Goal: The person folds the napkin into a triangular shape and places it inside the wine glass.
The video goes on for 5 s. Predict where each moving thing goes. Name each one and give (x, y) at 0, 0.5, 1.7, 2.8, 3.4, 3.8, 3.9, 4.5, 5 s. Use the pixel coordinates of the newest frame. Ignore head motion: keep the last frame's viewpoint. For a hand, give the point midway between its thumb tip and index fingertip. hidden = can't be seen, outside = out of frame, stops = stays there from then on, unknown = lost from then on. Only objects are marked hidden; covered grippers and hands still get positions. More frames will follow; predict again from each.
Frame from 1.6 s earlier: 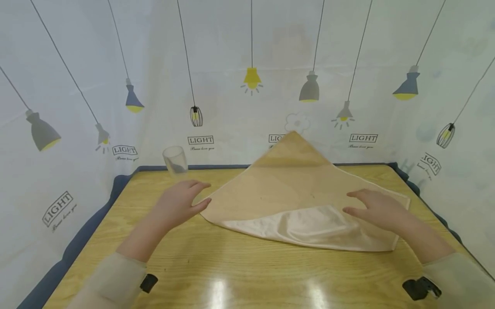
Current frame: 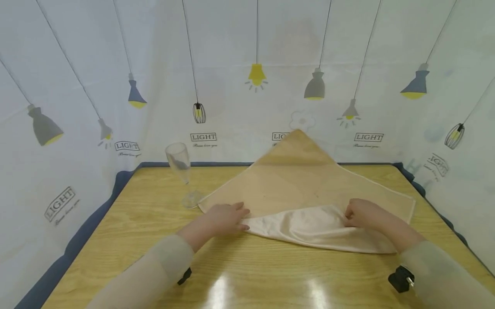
right hand: (344, 219) (346, 223) (341, 214) (323, 204) (315, 203) (316, 208) (316, 206) (316, 194) (314, 190)

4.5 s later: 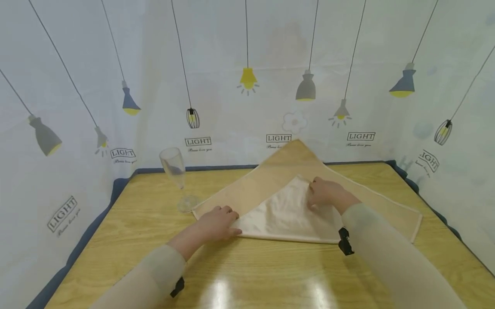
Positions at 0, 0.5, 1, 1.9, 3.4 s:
left hand: (240, 221) (237, 220) (232, 223) (222, 225) (223, 215)
right hand: (310, 194) (309, 190) (323, 196) (361, 217) (356, 200)

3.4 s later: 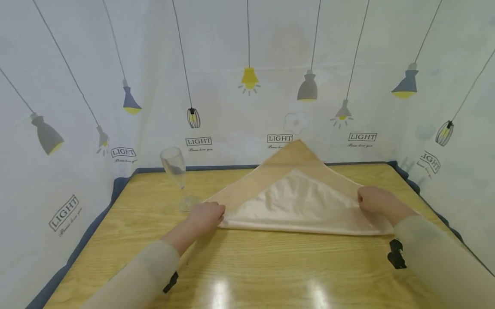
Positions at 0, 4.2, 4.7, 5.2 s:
champagne satin napkin: (297, 197) (295, 200) (290, 207) (281, 211)
left hand: (223, 214) (212, 219) (203, 225) (194, 231)

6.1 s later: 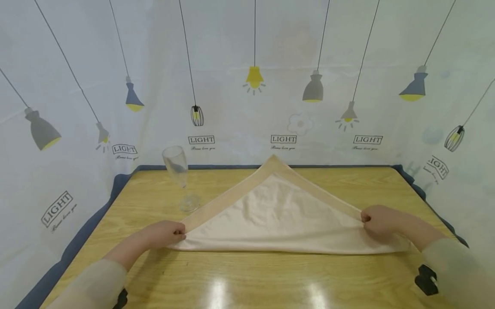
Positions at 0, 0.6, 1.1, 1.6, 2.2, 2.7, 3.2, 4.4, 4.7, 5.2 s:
left hand: (187, 234) (189, 226) (192, 222) (190, 225) (186, 232) (198, 226) (199, 219) (200, 210) (202, 211) (217, 205)
right hand: (364, 221) (356, 211) (355, 210) (357, 215) (359, 221) (355, 218) (352, 215) (350, 207) (344, 206) (323, 203)

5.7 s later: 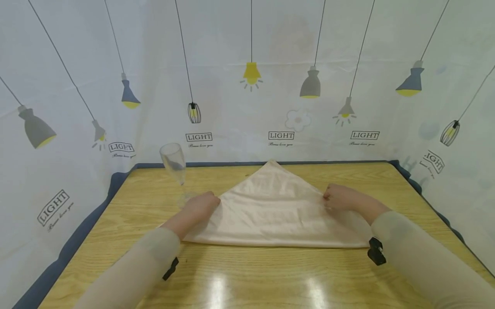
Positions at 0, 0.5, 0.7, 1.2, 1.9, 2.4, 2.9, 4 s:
left hand: (218, 205) (218, 203) (218, 202) (215, 208) (201, 227) (189, 231) (180, 235) (176, 245)
right hand: (321, 200) (322, 199) (323, 201) (325, 208) (340, 226) (355, 235) unknown

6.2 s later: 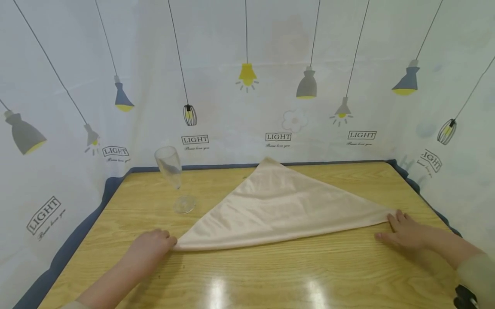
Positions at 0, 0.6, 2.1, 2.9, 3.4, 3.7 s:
champagne satin napkin: (276, 208) (278, 201) (300, 201) stops
left hand: (173, 243) (176, 229) (216, 180) (224, 183) (222, 189) (224, 197)
right hand: (377, 222) (377, 209) (243, 191) (227, 192) (223, 190) (222, 195)

